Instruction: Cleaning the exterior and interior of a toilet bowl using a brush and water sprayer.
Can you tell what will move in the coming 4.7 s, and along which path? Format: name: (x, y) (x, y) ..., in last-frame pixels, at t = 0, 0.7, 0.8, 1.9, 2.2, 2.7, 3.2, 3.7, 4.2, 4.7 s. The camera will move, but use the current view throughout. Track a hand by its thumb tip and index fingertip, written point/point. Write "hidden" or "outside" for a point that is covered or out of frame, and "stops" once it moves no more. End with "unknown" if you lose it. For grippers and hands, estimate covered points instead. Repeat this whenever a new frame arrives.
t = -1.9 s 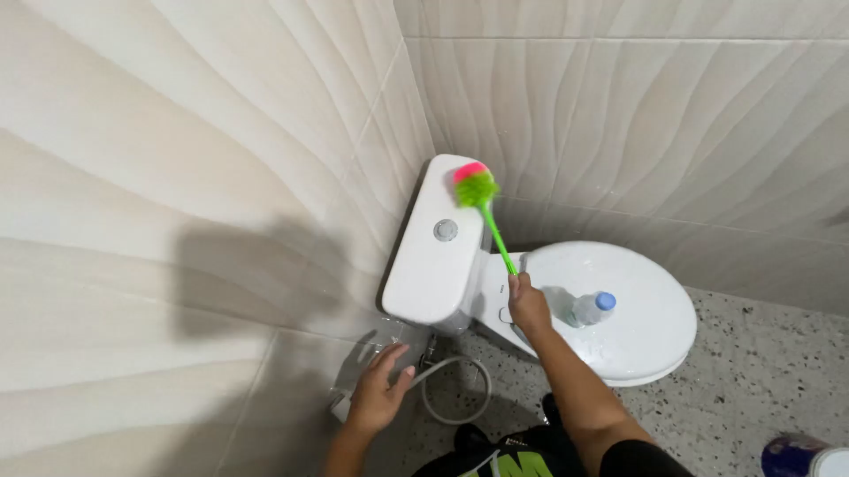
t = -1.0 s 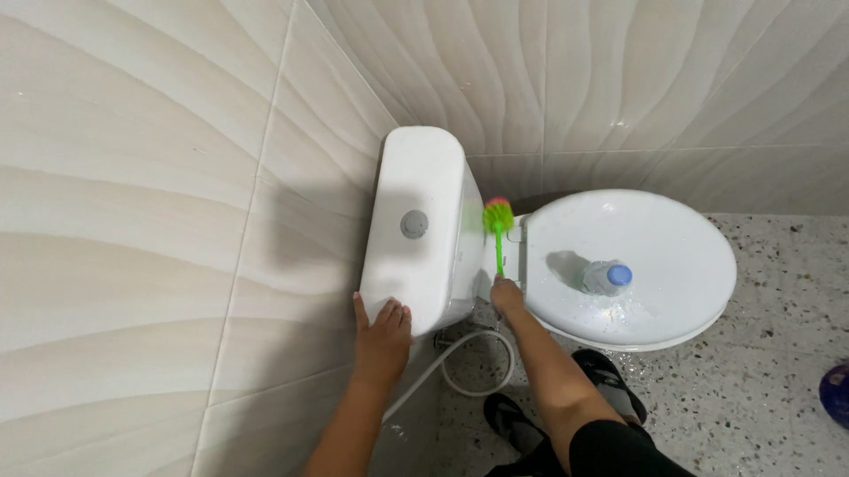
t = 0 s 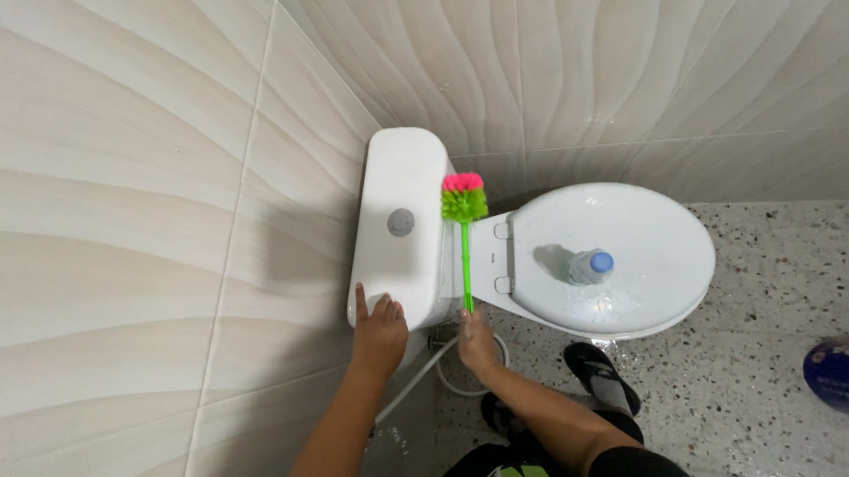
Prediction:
green toilet brush with pink tip: (466, 238) (474, 240) (460, 241) (477, 190) (481, 225) (469, 239) (473, 250) (470, 258) (424, 275) (443, 277)
left hand: (396, 315)/(395, 308) (401, 317)/(397, 309) (403, 314)/(398, 307) (401, 318)/(400, 313) (402, 324)/(400, 321) (405, 312)/(399, 316) (400, 319)/(399, 323) (407, 318)/(403, 319) (412, 327)/(401, 303) (437, 345)/(425, 324)
right hand: (469, 310)/(469, 321) (464, 299)/(463, 312) (453, 320)/(453, 328) (489, 255)/(490, 266) (484, 280)/(485, 292) (463, 312)/(466, 329) (468, 321)/(473, 330) (495, 332)/(501, 341) (495, 308)/(514, 306) (519, 313)/(541, 310)

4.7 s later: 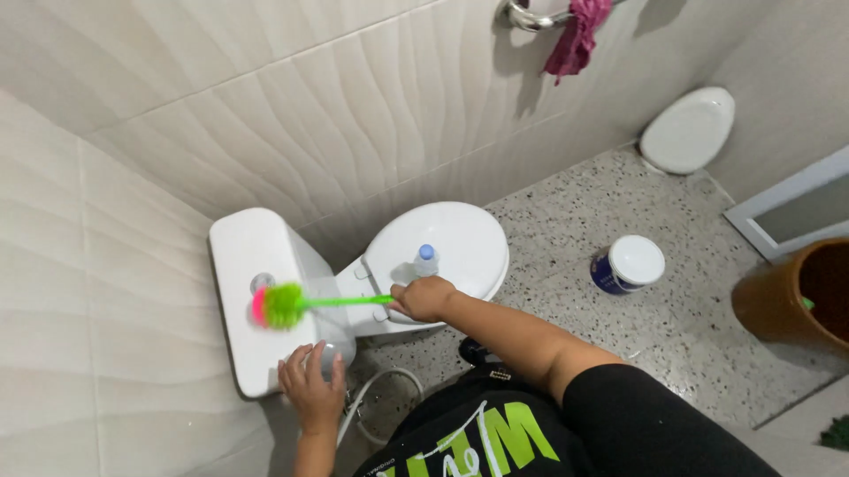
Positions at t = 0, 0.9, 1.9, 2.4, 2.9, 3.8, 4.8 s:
green toilet brush with pink tip: (321, 303) (301, 303) (316, 289) (340, 301) (353, 318) (356, 253) (342, 250)
left hand: (338, 357)/(321, 344) (345, 375)/(332, 374) (546, 409)/(529, 404) (553, 370)/(535, 364) (544, 341)/(526, 336) (540, 348)/(523, 344) (516, 346)/(500, 342)
right hand: (388, 301)/(404, 295) (360, 263)/(366, 251) (372, 254)/(360, 249) (371, 239)/(352, 243) (366, 252)/(349, 265) (359, 222)/(354, 222) (352, 197)/(349, 191)

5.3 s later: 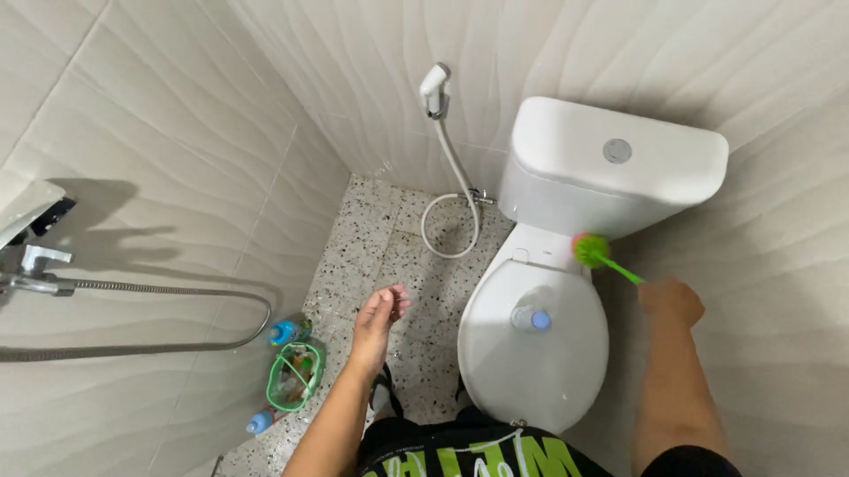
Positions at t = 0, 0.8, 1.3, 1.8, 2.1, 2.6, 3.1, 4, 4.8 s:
green toilet brush with pink tip: (606, 260) (498, 167) (504, 145) (499, 171) (503, 155) (486, 201) (488, 228) (508, 200) (547, 224)
left hand: (385, 293)/(402, 289) (333, 308)/(350, 300) (296, 262)/(315, 259) (305, 233)/(324, 235) (302, 229)/(322, 230) (304, 226)/(322, 226) (314, 225)/(333, 226) (335, 250)/(352, 247) (363, 300)/(379, 294)
right hand: (640, 282)/(658, 291) (515, 218)/(524, 233) (498, 220)/(506, 235) (495, 230)/(504, 245) (493, 218)/(498, 237) (496, 241)/(502, 257) (496, 254)/(504, 273) (547, 254)/(558, 266) (600, 269)/(613, 275)

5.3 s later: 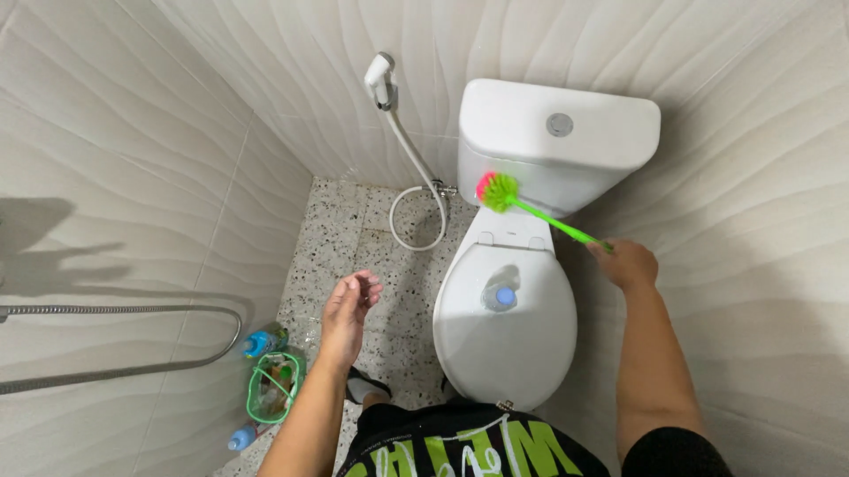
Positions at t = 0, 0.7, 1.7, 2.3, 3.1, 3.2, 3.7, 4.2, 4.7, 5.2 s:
green toilet brush with pink tip: (539, 213) (540, 199) (552, 221) (561, 204) (542, 222) (551, 236) (516, 218) (514, 205) (567, 229) (556, 199)
right hand: (588, 248)/(601, 251) (605, 236)/(621, 239) (608, 248)/(620, 250) (625, 244)/(639, 270) (584, 263)/(603, 279) (582, 263)/(600, 280) (561, 251)/(576, 259) (562, 245)/(576, 250) (605, 247)/(623, 258) (616, 238)/(634, 245)

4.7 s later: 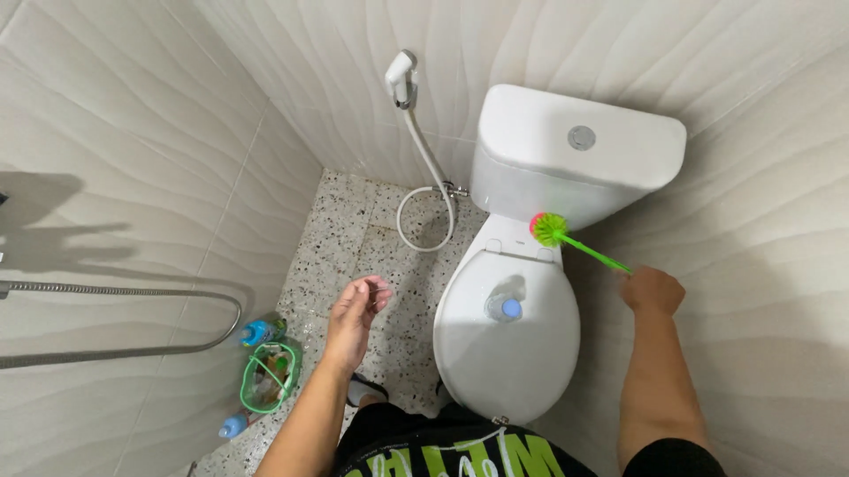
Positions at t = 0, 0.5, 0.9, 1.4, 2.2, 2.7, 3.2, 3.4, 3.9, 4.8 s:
green toilet brush with pink tip: (578, 245) (569, 213) (574, 218) (571, 231) (533, 229) (499, 193) (638, 160) (614, 162) (587, 176) (563, 150)
left hand: (361, 285)/(377, 280) (365, 283)/(381, 278) (364, 286)/(379, 281) (363, 282)/(378, 278) (343, 316)/(360, 306) (299, 333)/(318, 319) (293, 324)/(314, 312) (284, 326)/(304, 312) (248, 316)/(270, 304) (210, 233)/(224, 226)
right hand: (616, 267)/(634, 279) (629, 259)/(646, 267) (630, 261)/(645, 269) (620, 268)/(635, 274) (578, 246)/(598, 250) (543, 224)/(562, 227) (611, 231)/(613, 233) (615, 238)/(620, 235) (576, 247)/(580, 248) (549, 217)/(555, 227)

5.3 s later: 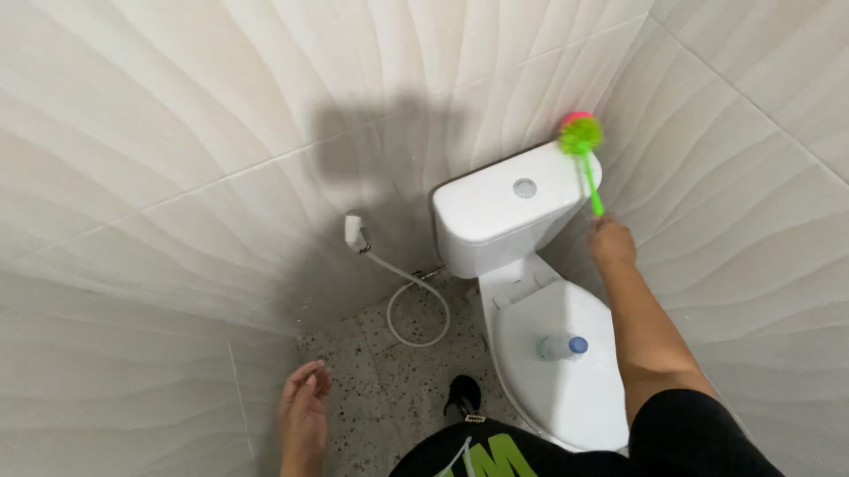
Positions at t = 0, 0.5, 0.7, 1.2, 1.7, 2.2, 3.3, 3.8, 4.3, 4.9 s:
green toilet brush with pink tip: (586, 162) (494, 236) (599, 203) (502, 245) (546, 199) (588, 176) (488, 290) (478, 298) (471, 304) (490, 303)
left hand: (308, 374)/(314, 362) (338, 285)/(346, 278) (352, 261)/(362, 256) (359, 232)/(370, 229) (355, 226)/(367, 223) (344, 232)/(357, 232) (392, 247)/(401, 253) (370, 258)/(378, 265) stops
right hand: (593, 216)/(598, 223) (558, 264)/(572, 271) (588, 267)/(593, 283) (551, 294)/(568, 307) (554, 263)/(569, 274) (583, 229)/(588, 241) (454, 312)/(443, 321) (439, 327)/(441, 327) (430, 338)/(440, 331) (457, 328)/(455, 336)

